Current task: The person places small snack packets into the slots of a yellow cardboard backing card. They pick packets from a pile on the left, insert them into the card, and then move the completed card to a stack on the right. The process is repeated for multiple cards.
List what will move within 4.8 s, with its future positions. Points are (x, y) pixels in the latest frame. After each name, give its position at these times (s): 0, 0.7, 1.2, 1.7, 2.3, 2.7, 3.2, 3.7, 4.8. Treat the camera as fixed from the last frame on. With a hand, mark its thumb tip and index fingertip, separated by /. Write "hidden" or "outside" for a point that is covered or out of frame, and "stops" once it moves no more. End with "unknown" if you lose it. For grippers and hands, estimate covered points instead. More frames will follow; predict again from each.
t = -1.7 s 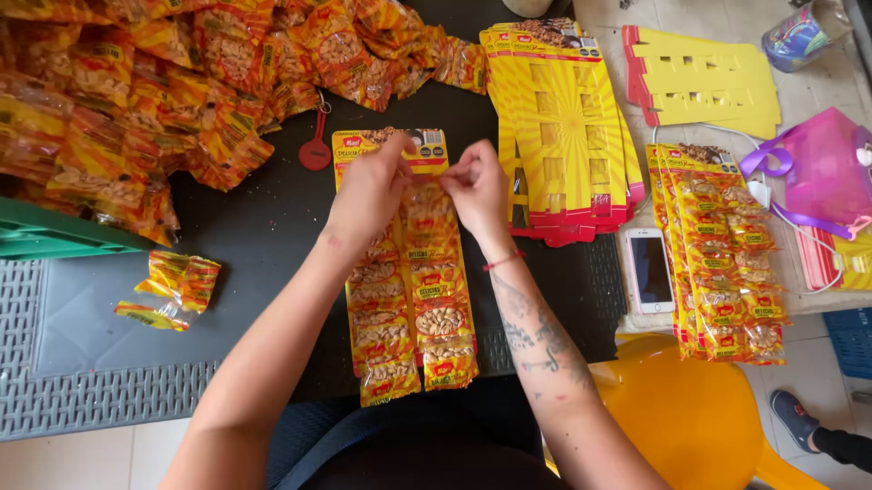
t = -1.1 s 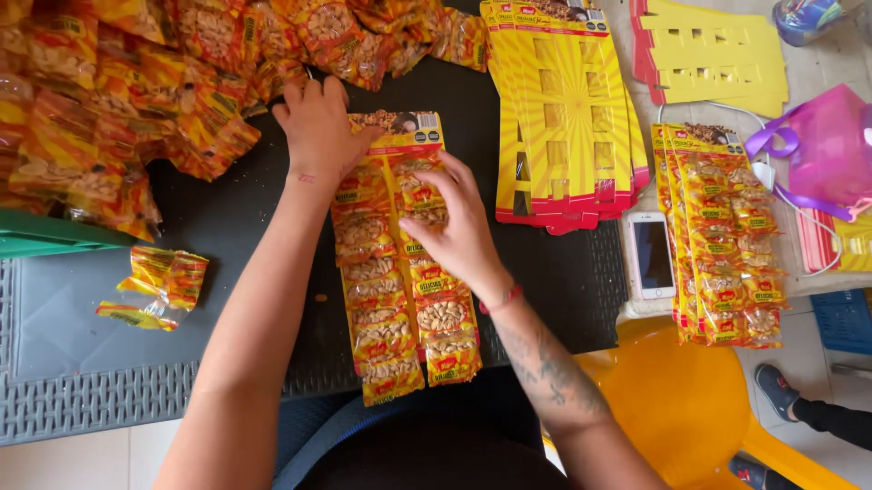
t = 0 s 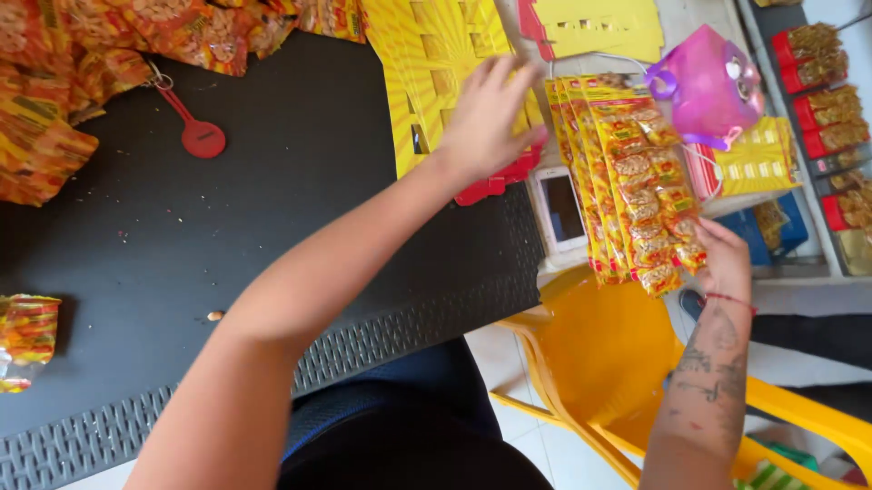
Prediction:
yellow slotted backing card: (443, 75) (452, 70) (367, 216) (303, 258) (259, 265) stops
orange peanut packet: hidden hidden hidden outside (149, 4) (304, 353) (298, 364) (311, 418) (267, 387)
left hand: (543, 130)/(541, 75) (449, 187)/(452, 131) (326, 260)/(360, 233) (229, 38)/(229, 33) (254, 29)/(246, 51) (312, 379)/(318, 376) (262, 346)/(273, 379) (332, 376)/(330, 369) (82, 168)/(35, 136)
right hand: (695, 227)/(697, 218) (528, 139)/(538, 137) (460, 243)/(476, 226) (393, 286)/(401, 296) (387, 311)/(390, 309) (362, 253)/(354, 245) (349, 326)/(366, 287) (342, 393)/(344, 369) (301, 365)/(297, 337)

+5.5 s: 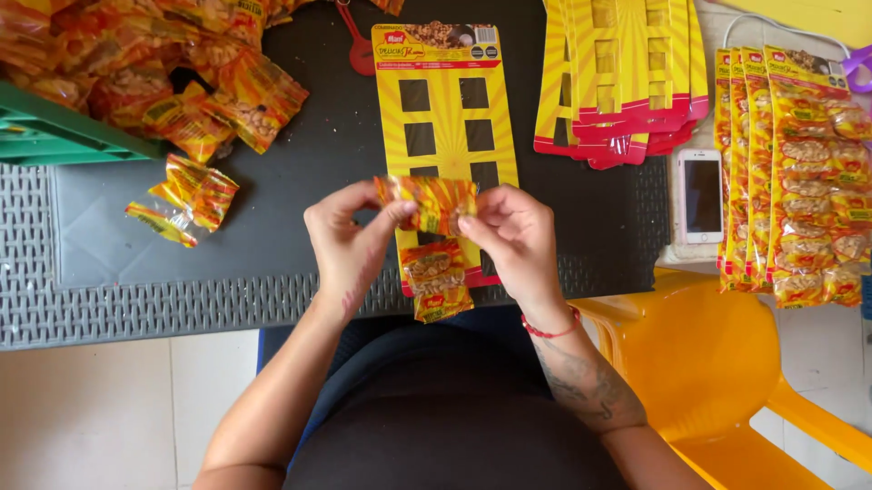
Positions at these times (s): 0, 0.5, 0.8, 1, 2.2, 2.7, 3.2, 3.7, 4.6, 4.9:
orange peanut packet: (429, 204) (442, 296) (430, 246) (421, 234) (418, 244) stops
orange peanut packet: hidden hidden hidden hidden (433, 226) (410, 190) stops
orange peanut packet: hidden hidden hidden hidden hidden hidden (217, 4) (404, 53) (407, 88) (407, 135)
left hand: (425, 202)/(407, 206) (442, 268)/(445, 264) (407, 213)/(396, 196) (395, 192)/(392, 184) (421, 213)/(402, 169) (388, 152)/(369, 119) (231, 81)/(234, 36) (384, 47)/(372, 38) (393, 76)/(395, 77) (404, 129)/(403, 89)
right hand: (460, 215)/(464, 210) (446, 284)/(447, 246) (447, 207)/(452, 195) (444, 201)/(444, 193) (436, 210)/(452, 192) (430, 141)/(428, 130) (333, 262)/(384, 99) (398, 100)/(404, 83) (443, 113)/(462, 88) (423, 122)/(440, 92)

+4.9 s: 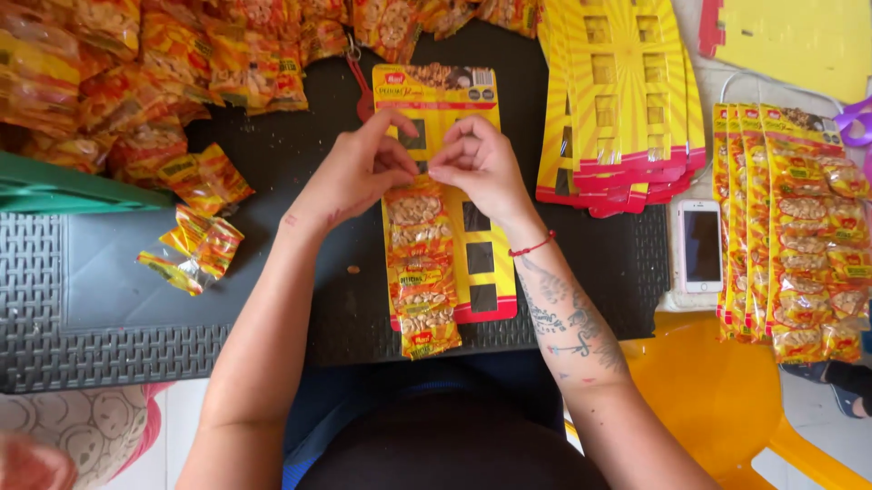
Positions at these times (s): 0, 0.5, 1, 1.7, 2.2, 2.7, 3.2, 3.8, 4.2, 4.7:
orange peanut packet: (416, 211) (412, 189) (402, 192) (416, 208) stops
orange peanut packet: hidden hidden hidden (248, 68) (255, 88) (410, 155) (416, 173) (398, 156) (403, 157) (410, 158)
orange peanut packet: hidden hidden hidden hidden hidden (285, 117) (285, 117) (288, 105) (426, 149) (488, 344)
left hand: (411, 181)/(411, 144) (392, 161)/(380, 131) (305, 105)/(270, 56) (277, 88)/(256, 96) (247, 99)/(251, 99) (379, 125)/(368, 115) (399, 137)/(399, 140) (294, 126)/(282, 95) (432, 156)/(417, 146) (500, 316)/(497, 286)
right hand: (429, 172)/(447, 144) (428, 153)/(442, 120) (389, 184)/(397, 174) (423, 155)/(426, 153) (422, 154)/(425, 149) (411, 182)/(436, 148) (429, 143)/(428, 137) (367, 183)/(364, 115) (445, 161)/(463, 161) (509, 314)/(515, 300)

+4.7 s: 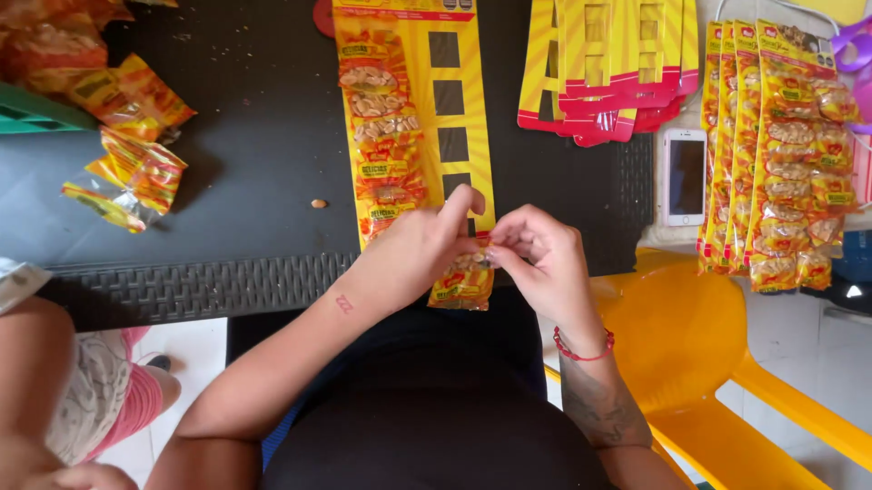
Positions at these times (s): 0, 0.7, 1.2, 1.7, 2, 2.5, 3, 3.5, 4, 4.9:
orange peanut packet: (463, 276) (450, 243) (469, 252) stops
orange peanut packet: hidden hidden (340, 11) (474, 200) (457, 202) (460, 193) (444, 197) (462, 206) stops
orange peanut packet: hidden hidden hidden hidden hidden hidden hidden (407, 20) (465, 137) (457, 154)
left hand: (477, 249)/(473, 217) (302, 66)/(303, 15) (326, 28)/outside (477, 175)/(475, 174) (456, 165)/(453, 171) (441, 154)/(447, 156) (286, 13)/outside (385, 13)/(379, 51) (442, 123)/(447, 122) outside
right hand: (486, 249)/(493, 235) (444, 259)/(437, 223) (482, 231)/(492, 185) (488, 200)/(482, 194) (479, 245)/(484, 245) (481, 227)/(482, 235) (427, 207)/(424, 152) (383, 126)/(397, 32) (462, 127)/(464, 132) (438, 106)/(438, 101)

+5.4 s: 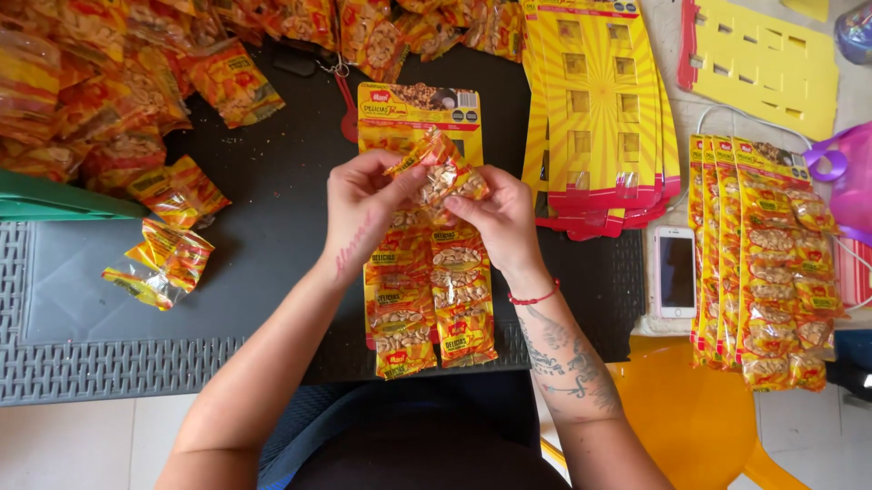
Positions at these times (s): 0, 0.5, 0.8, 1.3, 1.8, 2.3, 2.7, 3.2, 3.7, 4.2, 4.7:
yellow slotted backing card: (426, 220) (426, 220) (426, 220) (426, 220) (426, 220) (426, 220) (426, 220) (426, 220) (431, 236) (606, 229) (833, 269)
orange peanut packet: (405, 350) (405, 350) (405, 350) (405, 350) (405, 350) (405, 350) (405, 350) (405, 350) (405, 350) (536, 383) (803, 365)
orange peanut packet: (402, 313) (402, 313) (402, 313) (402, 313) (402, 313) (402, 313) (402, 313) (402, 313) (402, 313) (545, 332) (808, 327)
orange peanut packet: (398, 265) (398, 265) (398, 265) (398, 265) (398, 265) (398, 265) (398, 265) (398, 265) (398, 265) (555, 279) (811, 287)
orange peanut packet: (396, 226) (396, 226) (396, 226) (396, 226) (396, 226) (396, 226) (396, 226) (396, 226) (396, 226) (560, 228) (812, 249)
orange peanut packet: (390, 175) (390, 175) (390, 175) (390, 175) (390, 175) (390, 175) (390, 175) (390, 175) (390, 175) (566, 171) (811, 208)
orange peanut packet: (466, 336) (466, 336) (466, 336) (466, 336) (466, 336) (466, 336) (466, 336) (466, 336) (466, 336) (606, 386) (870, 370)
orange peanut packet: (462, 293) (462, 293) (462, 293) (462, 293) (462, 293) (462, 293) (462, 293) (462, 293) (462, 293) (616, 336) (862, 326)
orange peanut packet: (459, 252) (459, 252) (459, 252) (459, 252) (459, 252) (459, 252) (459, 252) (459, 252) (459, 252) (649, 292) (865, 291)
orange peanut packet: (439, 174) (460, 236) (450, 216) (446, 210) (453, 224) (453, 224) (453, 224) (453, 224) (453, 224) (673, 250) (868, 252)
orange peanut packet: hidden hidden hidden hidden hidden (455, 180) (448, 219) (451, 166) (457, 172) (671, 196) (857, 211)
left hand: (430, 168)/(420, 168) (451, 210)/(454, 214) (436, 180)/(424, 177) (334, 82)/(342, 75) unknown
right hand: (445, 199)/(450, 183) (465, 205)/(475, 152) (479, 182)/(488, 158) (427, 197)/(431, 196) (449, 185)/(447, 179) (451, 198)/(474, 166) (449, 213)/(463, 175) (485, 137)/(479, 116) (440, 185)/(462, 147) (616, 310)/(663, 261) (853, 298)/outside

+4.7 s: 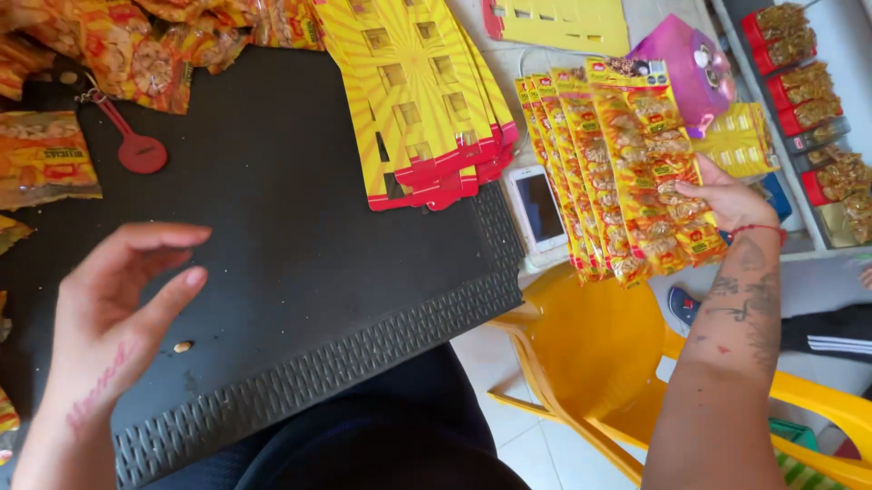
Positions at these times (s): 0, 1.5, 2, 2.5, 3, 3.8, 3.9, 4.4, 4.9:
yellow slotted backing card: (654, 166) (617, 167) stops
yellow slotted backing card: (409, 79) (397, 58) outside (290, 295) (283, 254) stops
orange peanut packet: hidden hidden hidden (138, 65) (280, 249) (317, 378) (318, 370) (322, 392) (306, 379)
left hand: (201, 270)/(194, 235) (401, 221)/(399, 169) (425, 229)/(414, 173) (138, 87)/(128, 50) (273, 248)/(281, 228) (312, 403)/(295, 363) (299, 400)/(290, 388) (302, 373)/(280, 357) (201, 333)/(164, 308)
right hand: (676, 185)/(682, 150) (414, 142)/(411, 133) (799, 15)/(781, 30) (364, 396)/(344, 397) (316, 279)/(301, 247) (341, 351)/(346, 337) (352, 360)/(362, 340) (324, 356)/(337, 339) (288, 403)/(274, 380)

